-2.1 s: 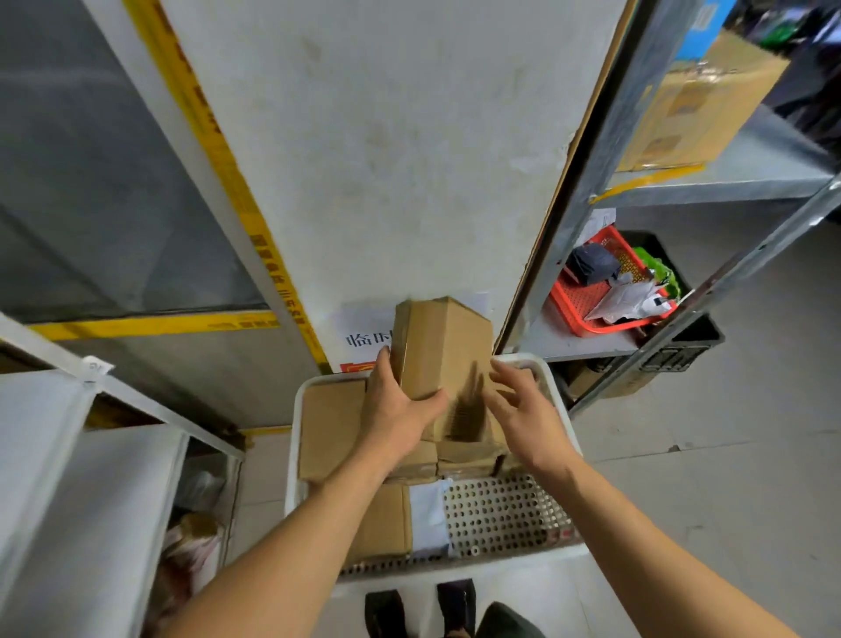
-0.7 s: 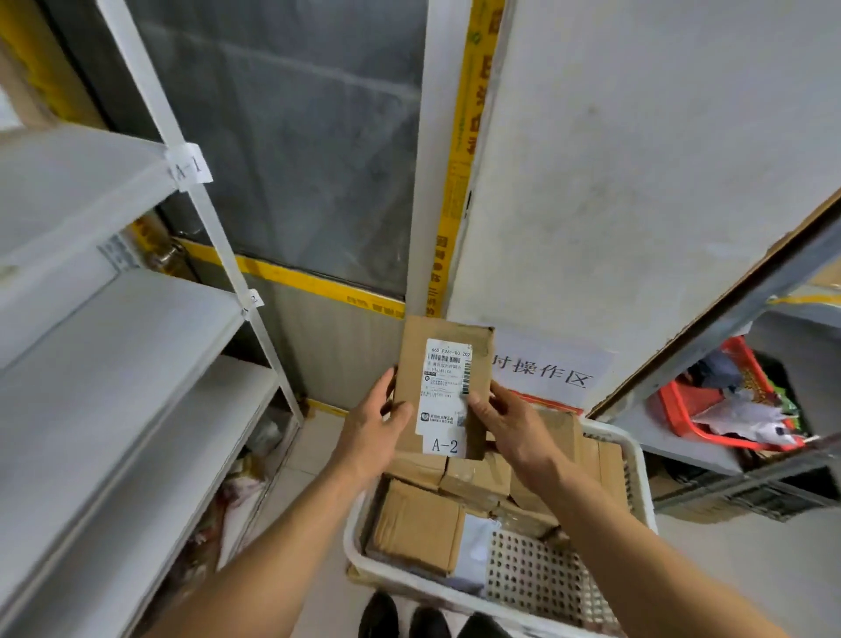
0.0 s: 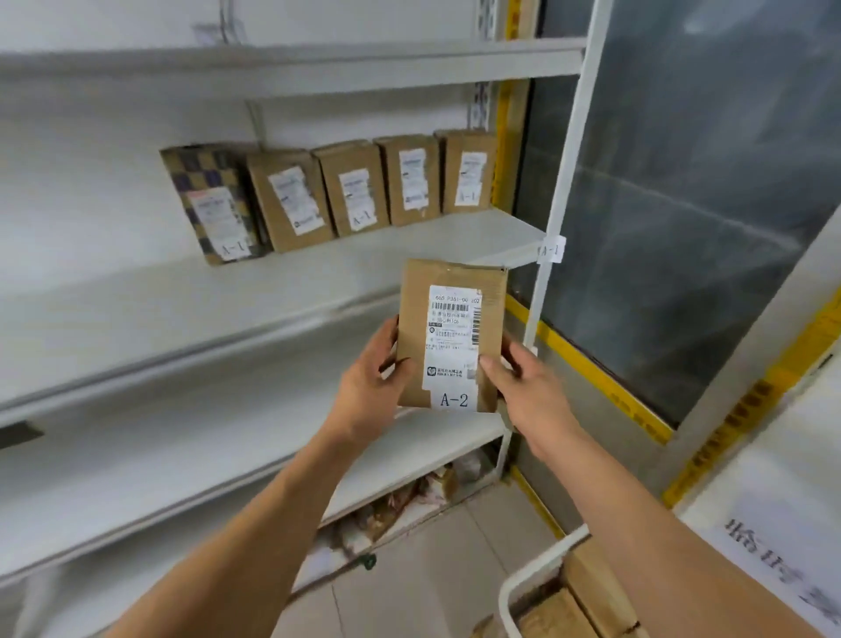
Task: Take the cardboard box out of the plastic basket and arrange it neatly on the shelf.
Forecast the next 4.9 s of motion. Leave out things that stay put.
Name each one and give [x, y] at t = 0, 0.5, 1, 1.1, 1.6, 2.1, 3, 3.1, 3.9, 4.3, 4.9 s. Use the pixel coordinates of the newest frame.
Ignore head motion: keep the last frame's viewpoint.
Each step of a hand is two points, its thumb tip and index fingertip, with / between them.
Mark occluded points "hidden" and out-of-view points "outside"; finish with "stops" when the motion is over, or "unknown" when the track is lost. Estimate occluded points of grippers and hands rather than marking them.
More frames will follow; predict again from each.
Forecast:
brown cardboard box labeled A-2: [451, 335] [176, 251] [95, 244] [91, 241] [114, 226] [126, 220] [114, 213] [114, 213] hidden hidden hidden
left hand: [410, 363]/[408, 318] [155, 295]/[133, 248] [74, 295]/[54, 248] [70, 290]/[53, 245] [99, 273]/[76, 230] [114, 259]/[87, 217] [125, 269]/[120, 263] [150, 269]/[143, 260] [460, 374]/[466, 356] [661, 557]/[659, 526] outside
right hand: [484, 354]/[490, 325] [239, 272]/[236, 235] [158, 264]/[172, 238] [151, 263]/[163, 235] [164, 249]/[179, 230] [179, 236]/[196, 221] [192, 255]/[195, 244] [208, 259]/[209, 246] [512, 406]/[527, 393] outside/[746, 633] outside

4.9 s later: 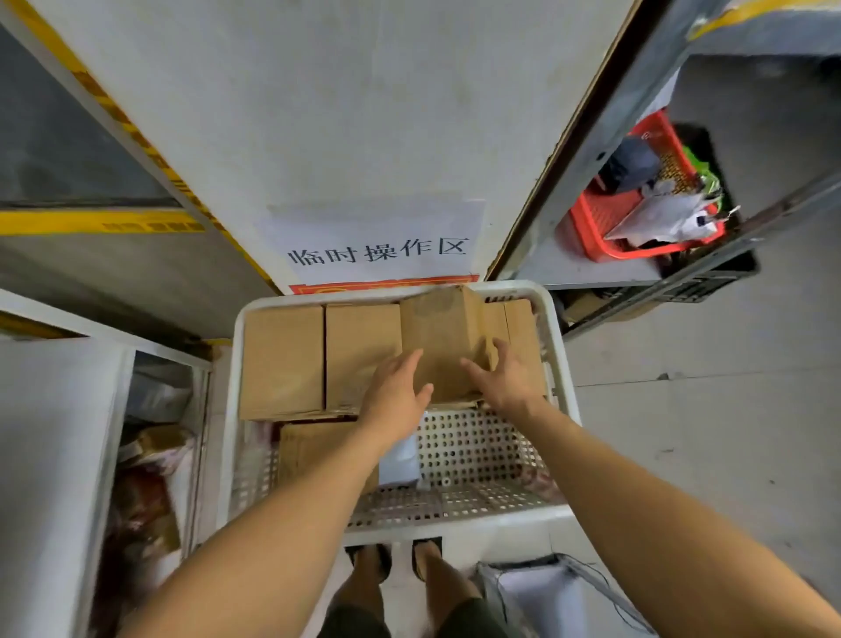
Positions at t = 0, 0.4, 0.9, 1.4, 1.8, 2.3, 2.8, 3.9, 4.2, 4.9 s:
brown cardboard box with torn top edge: [443, 342] [441, 344] [448, 350] [429, 348] [372, 363] [354, 377] [301, 408] outside outside hidden
left hand: [432, 381]/[419, 346] [424, 389]/[409, 349] [418, 384]/[411, 351] [389, 368]/[394, 364] [392, 396]/[315, 337] [316, 428]/[299, 347] [182, 392]/[233, 355] outside unknown
right hand: [466, 358]/[494, 337] [445, 366]/[484, 356] [463, 360]/[493, 352] [467, 385]/[467, 361] [354, 407]/[369, 351] [343, 387]/[396, 358] [283, 420]/[307, 397] outside outside unknown

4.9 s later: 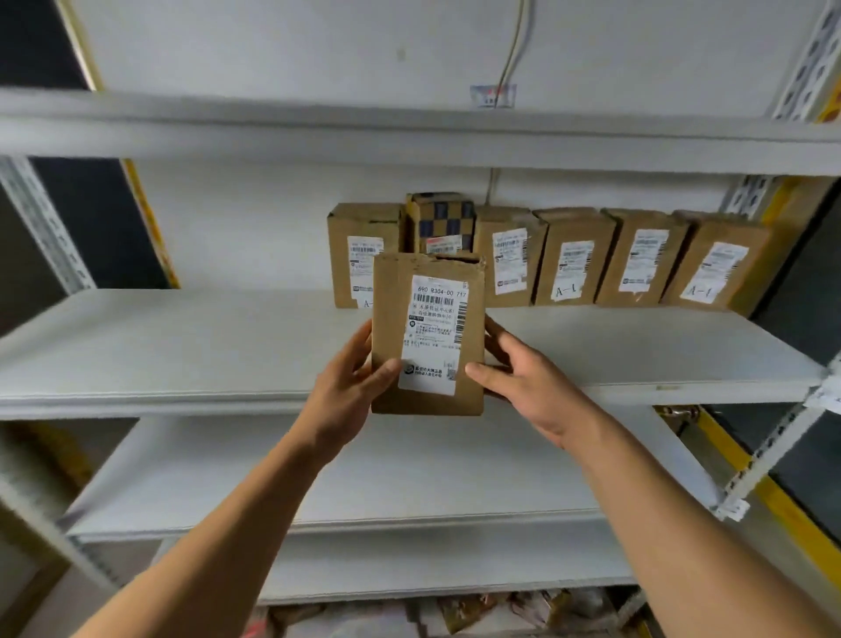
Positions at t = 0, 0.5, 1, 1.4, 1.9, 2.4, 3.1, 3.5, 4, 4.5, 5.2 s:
brown cardboard box with torn top edge: [428, 334] [313, 298] [264, 273] [286, 257] [293, 254] stops
left hand: [393, 363]/[387, 318] [286, 319]/[278, 279] [233, 296]/[229, 259] [254, 284]/[249, 243] [262, 281]/[255, 241] [261, 288]/[256, 279] [508, 383]/[510, 356] [751, 596]/[753, 558] outside outside outside
right hand: [471, 368]/[471, 320] [350, 320]/[347, 286] [293, 296]/[304, 263] [314, 284]/[327, 255] [312, 275]/[326, 254] [302, 288]/[324, 268] [582, 432]/[595, 409] outside outside outside outside

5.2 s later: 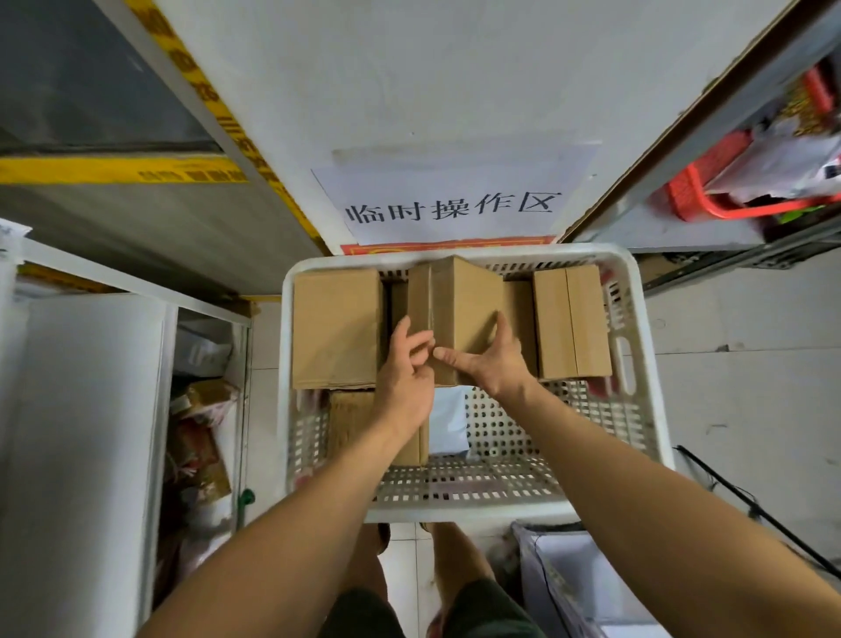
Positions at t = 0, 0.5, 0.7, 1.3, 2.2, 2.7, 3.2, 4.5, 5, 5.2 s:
brown cardboard box with slanted shipping label: [455, 320] [458, 316] [428, 330] [242, 475] outside hidden hidden hidden hidden hidden
left hand: [418, 373]/[402, 323] [382, 314]/[380, 309] [373, 344]/[398, 346] [215, 509]/[218, 371] outside unknown
right hand: [431, 351]/[493, 311] [473, 362]/[471, 325] [475, 383]/[440, 357] [237, 469]/[284, 264] [41, 430]/[70, 366] outside unknown

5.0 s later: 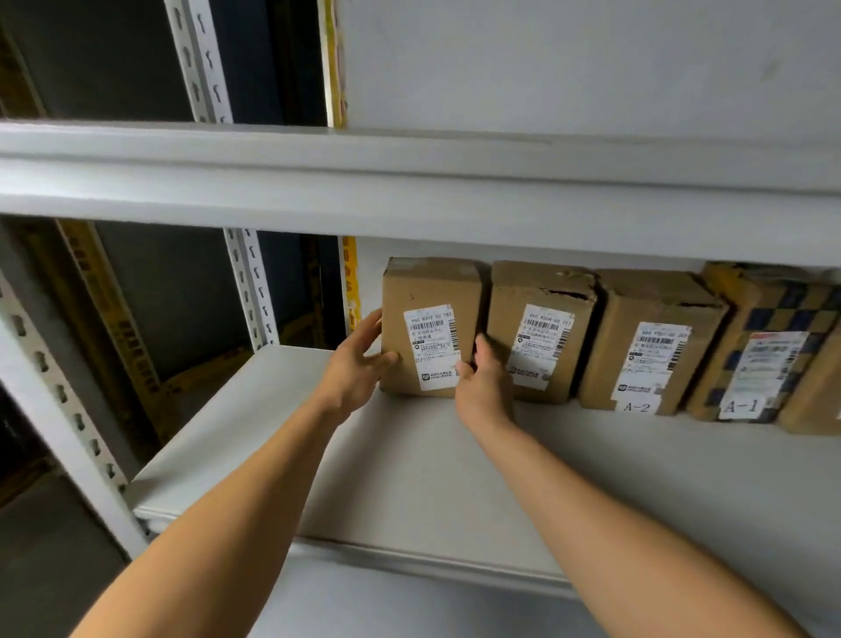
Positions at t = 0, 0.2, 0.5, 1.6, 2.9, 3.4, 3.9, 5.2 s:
left hand: [391, 357]/[393, 306] [395, 353]/[395, 305] [394, 351]/[396, 305] [744, 511]/[725, 483] unknown
right hand: [463, 361]/[479, 332] [461, 351]/[483, 330] [461, 352]/[483, 330] outside unknown

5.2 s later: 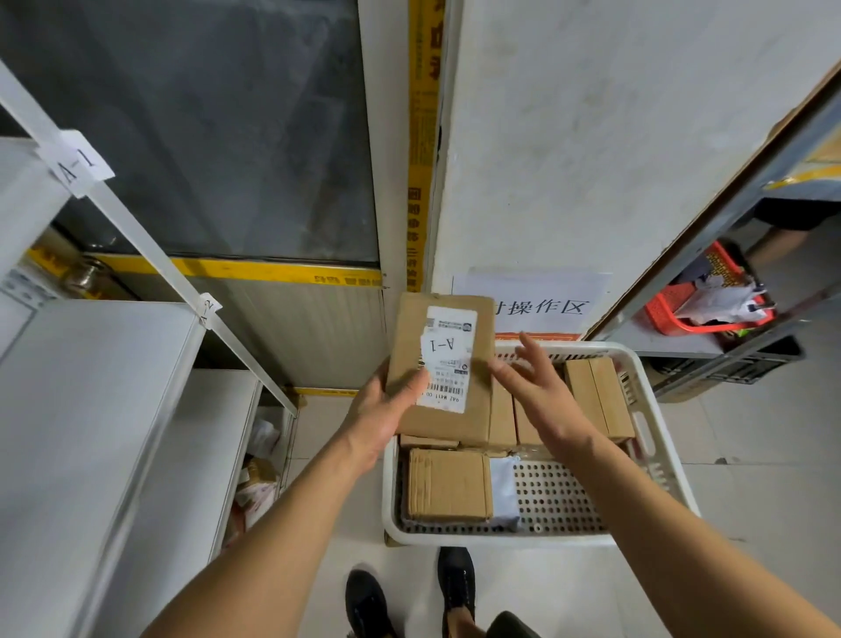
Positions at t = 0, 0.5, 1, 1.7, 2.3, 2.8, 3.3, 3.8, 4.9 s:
brown cardboard box labeled A-1: [443, 367] [401, 428] [324, 369] outside hidden hidden hidden hidden hidden
left hand: [429, 372]/[420, 356] [394, 398]/[398, 333] [304, 401]/[285, 371] outside unknown
right hand: [488, 363]/[514, 332] [417, 408]/[412, 357] [355, 366]/[356, 346] outside unknown

